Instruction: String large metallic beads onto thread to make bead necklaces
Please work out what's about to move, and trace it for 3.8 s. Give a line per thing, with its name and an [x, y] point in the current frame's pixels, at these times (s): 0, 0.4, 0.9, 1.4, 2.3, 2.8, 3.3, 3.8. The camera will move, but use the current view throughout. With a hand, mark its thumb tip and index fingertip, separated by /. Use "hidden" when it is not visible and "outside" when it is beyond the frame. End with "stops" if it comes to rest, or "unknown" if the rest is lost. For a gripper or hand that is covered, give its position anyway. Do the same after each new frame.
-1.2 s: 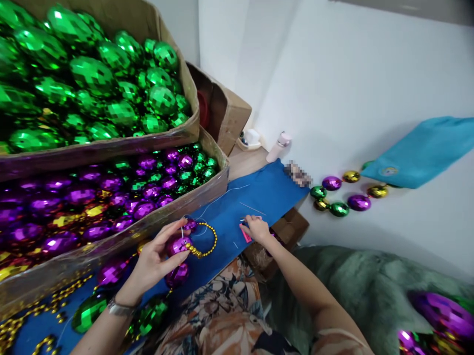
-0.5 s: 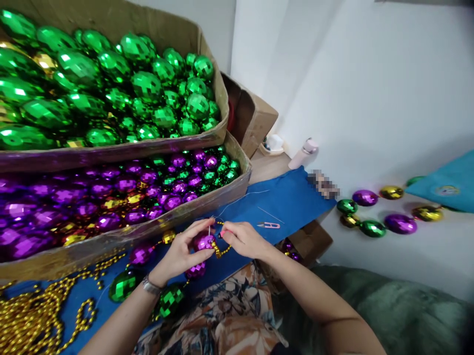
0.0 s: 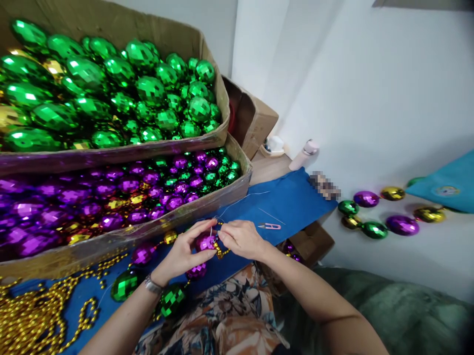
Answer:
purple, green and gold bead necklace: [185, 261] [186, 261] [191, 264] [160, 265] hidden hidden outside outside
left hand: [214, 251]/[217, 223] [215, 251]/[217, 222] [212, 229]/[201, 188] [78, 192]/[45, 132] unknown
right hand: [219, 233]/[225, 239] [223, 234]/[228, 237] [243, 232]/[244, 227] [236, 219]/[228, 226] unknown

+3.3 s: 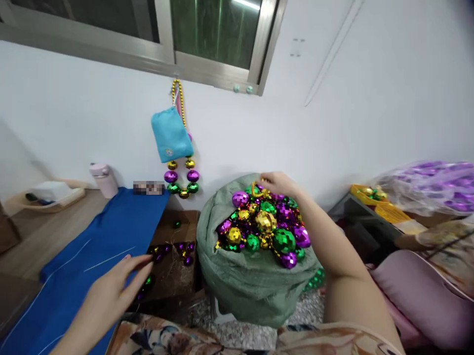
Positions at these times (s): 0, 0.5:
left hand: [165, 261]/[167, 255] [221, 219]/[223, 218]
right hand: [257, 180]/[260, 184] [245, 205]/[243, 193]

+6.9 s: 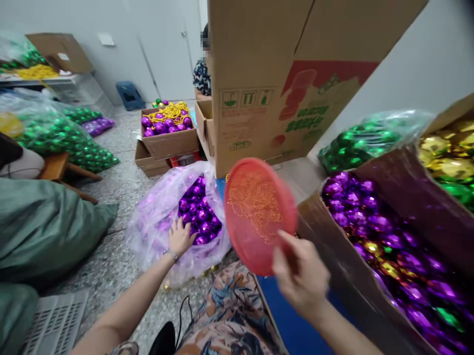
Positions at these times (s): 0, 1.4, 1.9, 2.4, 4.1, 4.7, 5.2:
red plastic basket: [259, 215] [211, 205] [212, 217] [208, 216] [221, 206] outside hidden
clear plastic bag of purple beads: [181, 222] [192, 194] [197, 199] [196, 202] [200, 169] stops
scoop of large purple beads: hidden hidden [202, 222] [201, 215] [206, 191] outside hidden
left hand: [196, 231]/[192, 224] [177, 196]/[175, 183] [179, 219]/[183, 208] [167, 213]/[163, 200] unknown
right hand: [257, 246]/[252, 226] [216, 219]/[224, 205] [218, 227]/[227, 218] [215, 228]/[221, 217] [244, 224]/[249, 208] outside unknown

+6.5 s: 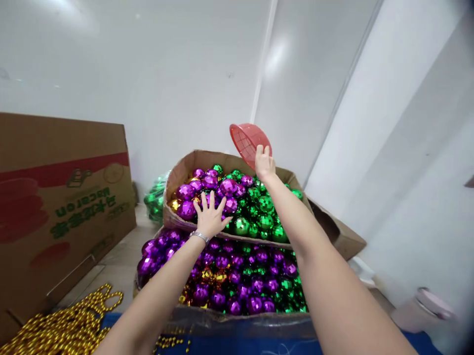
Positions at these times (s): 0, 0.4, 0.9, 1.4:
red plastic basket: [250, 145] [259, 140] [98, 222] hidden
left hand: [231, 217]/[226, 198] [228, 216]/[222, 199] outside unknown
right hand: [260, 160]/[257, 150] [272, 160]/[277, 149] [144, 308]/[161, 274] outside

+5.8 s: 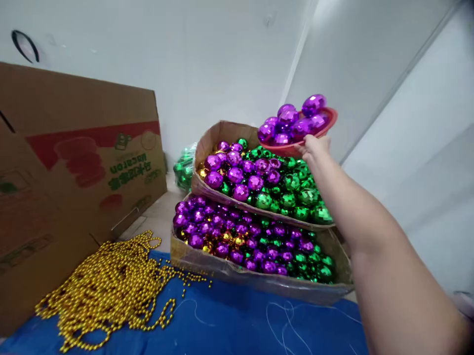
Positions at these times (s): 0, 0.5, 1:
red plastic basket: [300, 136] [283, 115] [280, 118]
scoop of large purple beads: [293, 121] [267, 133] [255, 173]
right hand: [305, 137]/[313, 132] [286, 132]/[291, 124] [283, 142]/[282, 134]

